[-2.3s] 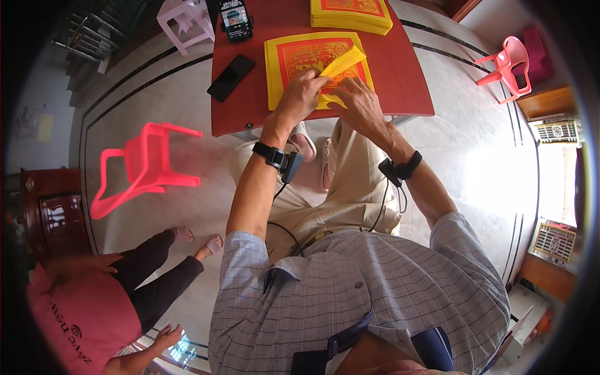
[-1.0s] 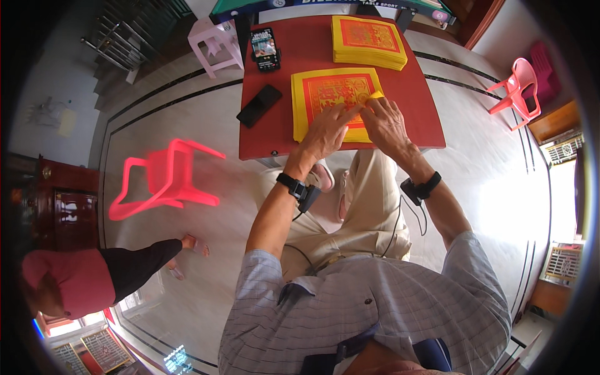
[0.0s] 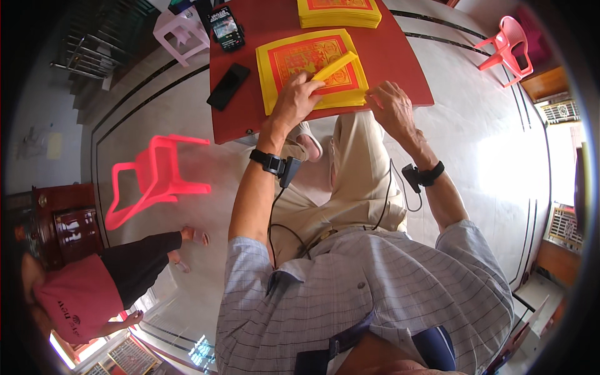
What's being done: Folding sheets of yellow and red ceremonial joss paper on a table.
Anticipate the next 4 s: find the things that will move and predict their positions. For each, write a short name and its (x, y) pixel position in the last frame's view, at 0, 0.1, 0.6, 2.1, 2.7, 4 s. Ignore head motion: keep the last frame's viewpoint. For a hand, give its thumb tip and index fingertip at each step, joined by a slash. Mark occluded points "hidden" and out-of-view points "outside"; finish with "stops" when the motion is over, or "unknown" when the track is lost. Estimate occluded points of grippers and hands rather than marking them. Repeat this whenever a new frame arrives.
right hand: (370, 98)/(370, 95) (365, 103)/(366, 97) (340, 107)/(337, 95) (329, 103)/(328, 100) (343, 99)/(343, 94) (332, 100)/(329, 95)

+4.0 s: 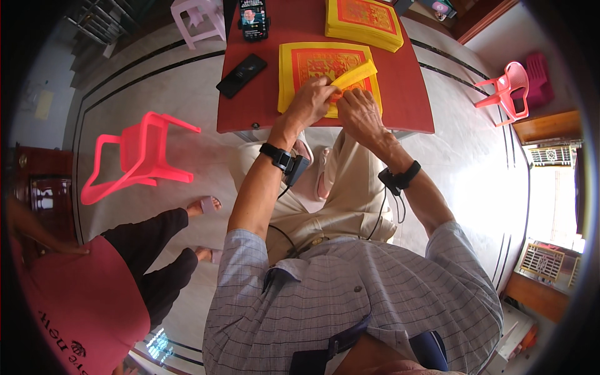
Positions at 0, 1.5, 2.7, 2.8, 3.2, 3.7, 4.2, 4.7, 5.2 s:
left hand: (327, 98)/(337, 90) (342, 110)/(343, 99) (330, 95)/(337, 88) (330, 95)/(337, 87) (332, 107)/(354, 97) (336, 104)/(345, 94) (330, 107)/(342, 93) (328, 99)/(343, 90) (324, 98)/(342, 87)
right hand: (343, 110)/(341, 106) (378, 109)/(378, 105) (346, 112)/(343, 104) (348, 112)/(344, 105) (373, 93)/(367, 84) (374, 83)/(367, 74) (379, 112)/(380, 108) (353, 118)/(354, 101) (343, 116)/(343, 100)

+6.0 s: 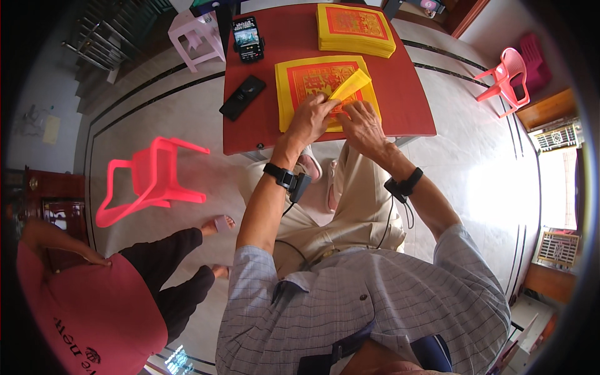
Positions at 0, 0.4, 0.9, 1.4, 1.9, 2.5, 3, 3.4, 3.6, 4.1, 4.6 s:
left hand: (328, 113)/(340, 100) (337, 119)/(353, 108) (334, 122)/(336, 106) (332, 119)/(337, 105) (327, 115)/(338, 103) (325, 110)/(336, 103) (323, 113)/(336, 101) (324, 112)/(336, 102) (331, 112)/(338, 101) (330, 120)/(345, 109) (327, 115)/(337, 103)
right hand: (343, 126)/(340, 119) (368, 100)/(364, 93) (375, 89)/(376, 85) (370, 133)/(370, 130) (364, 136)/(363, 131) (338, 123)/(336, 117) (338, 126)/(336, 122) (341, 124)/(336, 117) (352, 113)/(348, 107) (360, 84)/(358, 77) (378, 121)/(379, 117)

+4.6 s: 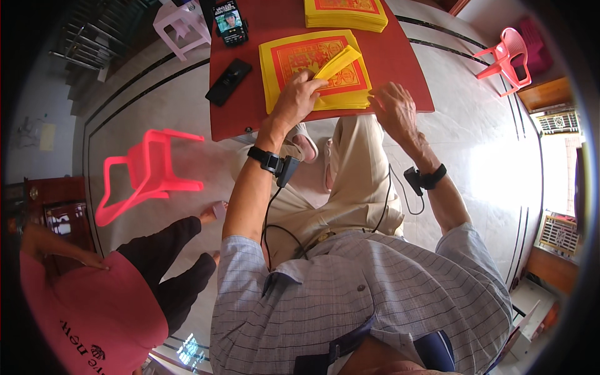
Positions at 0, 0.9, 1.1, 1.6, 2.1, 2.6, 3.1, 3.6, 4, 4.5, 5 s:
thin batch of yellow and red joss paper: (315, 66) (317, 61) (316, 70) (318, 61) (318, 67) (316, 66) (318, 63) (318, 70) (322, 67) (365, 17) outside
left hand: (317, 95)/(327, 82) (313, 92)/(325, 79) (310, 101)/(324, 87) (314, 86)/(326, 76) (315, 90)/(327, 80) (314, 90)/(327, 81) (321, 87)/(328, 79) (324, 105)/(331, 78) (321, 99)/(325, 92) (301, 108)/(289, 88) (304, 112)/(294, 97)
right hand: (372, 99)/(373, 95) (337, 106)/(336, 100) (339, 113)/(337, 104) (366, 92)/(365, 89) (346, 125)/(342, 109) (333, 134)/(327, 107) (336, 123)/(337, 98) (355, 88)/(344, 86) (355, 75)/(353, 74) (407, 40)/(400, 39) (390, 8)/(385, 8)

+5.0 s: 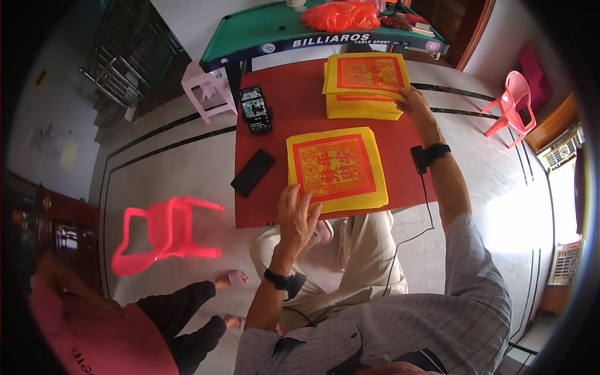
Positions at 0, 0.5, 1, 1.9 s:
thin batch of yellow and red joss paper: (367, 74) (356, 85) stops
thick batch of yellow and red joss paper: (335, 168) (323, 154) (340, 156) (345, 177)
left hand: (319, 205)/(309, 190) (282, 183)/(280, 167) (300, 185)/(298, 174) (304, 178)/(303, 168)
right hand: (399, 87)/(395, 87) (379, 158)/(369, 149) (375, 177)/(372, 163) (376, 164)/(372, 161)

